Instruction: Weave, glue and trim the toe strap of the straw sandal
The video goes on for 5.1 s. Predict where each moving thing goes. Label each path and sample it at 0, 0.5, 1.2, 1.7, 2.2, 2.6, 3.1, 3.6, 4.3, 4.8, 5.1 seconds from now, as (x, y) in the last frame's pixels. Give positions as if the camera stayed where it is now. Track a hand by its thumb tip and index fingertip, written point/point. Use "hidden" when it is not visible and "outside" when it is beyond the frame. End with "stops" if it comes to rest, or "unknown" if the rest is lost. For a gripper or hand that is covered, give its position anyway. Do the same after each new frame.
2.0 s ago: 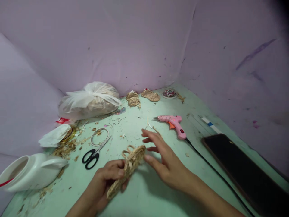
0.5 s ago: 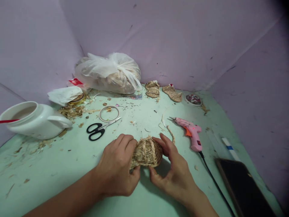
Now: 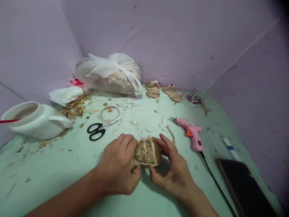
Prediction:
woven straw sandal with braided straps: (140, 154) (140, 155) (141, 154) (141, 155) (147, 174) (151, 177) (137, 152) (138, 151) (139, 152) (139, 152) (136, 150)
left hand: (136, 163)/(140, 150) (136, 163)/(139, 149) (136, 163)/(138, 148) (136, 163)/(138, 148) (138, 178)/(146, 165) (140, 178)/(151, 166) (135, 157)/(133, 146) (135, 159)/(134, 150) (136, 160)/(136, 153) (136, 159)/(136, 152) (134, 154)/(132, 145)
right hand: (153, 165)/(159, 136) (152, 165)/(160, 135) (153, 165)/(160, 135) (152, 165)/(160, 135) (152, 155)/(150, 150) (151, 162)/(151, 163) (161, 163)/(153, 159) (149, 164)/(142, 161) (144, 158)/(141, 162) (145, 159)/(141, 165) (154, 160)/(153, 159)

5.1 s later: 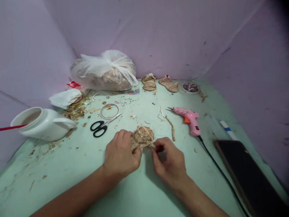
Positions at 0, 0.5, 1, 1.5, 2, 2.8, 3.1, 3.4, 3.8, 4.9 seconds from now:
woven straw sandal with braided straps: (138, 140) (141, 144) (142, 151) (139, 149) (143, 146) (152, 156) (152, 156) (153, 157) (143, 144) (137, 140)
left hand: (136, 145)/(134, 136) (142, 151)/(138, 143) (135, 142)/(155, 152) (134, 139)/(151, 149) (137, 144)/(153, 143) (154, 164)/(157, 153) (154, 167)/(159, 156) (152, 167)/(156, 155) (146, 155)/(144, 144) (134, 148)/(133, 131)
right hand: (154, 147)/(153, 146) (169, 133)/(175, 127) (183, 130)/(168, 129) (165, 140)/(161, 133) (171, 135)/(169, 133) (166, 150)/(162, 149) (167, 149)/(164, 150) (169, 148)/(167, 147) (174, 132)/(171, 124) (170, 136)/(169, 139)

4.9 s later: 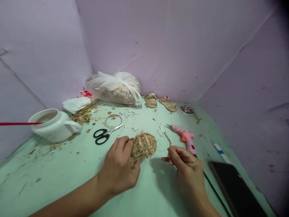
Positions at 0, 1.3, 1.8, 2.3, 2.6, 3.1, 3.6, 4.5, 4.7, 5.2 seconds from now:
woven straw sandal with braided straps: (139, 150) (139, 150) (138, 149) (141, 155) (143, 157) (142, 155) (143, 156) (148, 164) (150, 166) (154, 174)
left hand: (135, 158)/(136, 141) (135, 155)/(137, 141) (136, 156)/(137, 142) (137, 163)/(142, 148) (138, 166)/(143, 149) (137, 164)/(141, 148) (140, 165)/(143, 147) (138, 171)/(148, 156) (140, 170)/(150, 157) (142, 177)/(153, 162)
right hand: (169, 149)/(168, 153) (171, 147)/(170, 146) (156, 159)/(158, 141) (153, 165)/(153, 150) (154, 166)/(156, 152) (154, 165)/(155, 149) (154, 165)/(157, 151) (161, 150)/(157, 150) (159, 152)/(158, 145) (159, 157)/(162, 148)

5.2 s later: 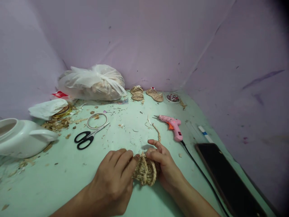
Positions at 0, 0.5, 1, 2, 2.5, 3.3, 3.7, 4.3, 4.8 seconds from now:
woven straw sandal with braided straps: (141, 170) (136, 162) (134, 176) (131, 179) (134, 172) (137, 173) (138, 176) (139, 162) (138, 164)
left hand: (129, 176)/(139, 158) (127, 170)/(135, 152) (128, 160)/(132, 156) (133, 163)/(132, 166) (134, 157)/(136, 163) (134, 160)/(138, 166) (133, 162)/(135, 167) (134, 156)/(135, 153) (127, 156)/(123, 165)
right hand: (145, 152)/(149, 142) (153, 144)/(152, 138) (138, 161)/(143, 143) (134, 165)/(144, 153) (136, 162)/(148, 152) (138, 160)/(151, 151) (138, 164)/(152, 154) (142, 151)/(150, 143) (157, 139)/(157, 131)

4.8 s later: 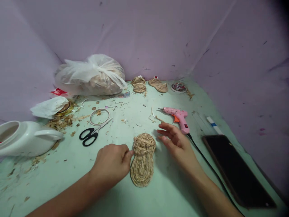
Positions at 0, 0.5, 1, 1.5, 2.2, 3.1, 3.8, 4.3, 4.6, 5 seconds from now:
woven straw sandal with braided straps: (143, 159) (144, 160) (147, 158) (145, 155) (147, 153) (142, 148) (134, 162) (135, 161) (139, 167) (144, 167)
left hand: (132, 151)/(129, 160) (135, 147)/(135, 151) (133, 148)/(134, 146) (127, 145)/(130, 133) (131, 164)/(138, 166) (124, 156)/(131, 155) (142, 171)/(143, 160) (138, 170)/(145, 160) (141, 180)/(148, 168) (98, 139)/(100, 136)
right hand: (163, 134)/(162, 126) (152, 153)/(155, 151) (161, 153)/(158, 151) (150, 165)/(144, 152) (147, 163)/(152, 150) (146, 155)/(145, 157) (148, 163)/(148, 156) (147, 162)/(145, 148) (147, 160)/(148, 144) (149, 153)/(146, 147)

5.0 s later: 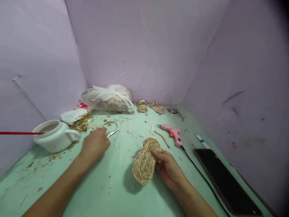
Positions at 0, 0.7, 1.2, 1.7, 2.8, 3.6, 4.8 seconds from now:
woven straw sandal with braided straps: (147, 160) (149, 158) (148, 160) (140, 158) (148, 151) (146, 159) (144, 158)
black-handled scissors: (107, 137) (107, 138) (108, 137) (129, 147) (129, 156) (136, 165) (135, 168)
left hand: (111, 140)/(112, 139) (102, 144)/(105, 141) (110, 138)/(113, 129) (139, 161)/(140, 148) (128, 165)/(135, 153) (129, 178)/(140, 174) (127, 178)/(137, 176)
right hand: (151, 149)/(149, 147) (155, 150)/(152, 144) (154, 152)/(152, 145) (152, 168)/(148, 145) (159, 151)/(156, 145) (152, 157)/(150, 153) (155, 158)/(153, 154)

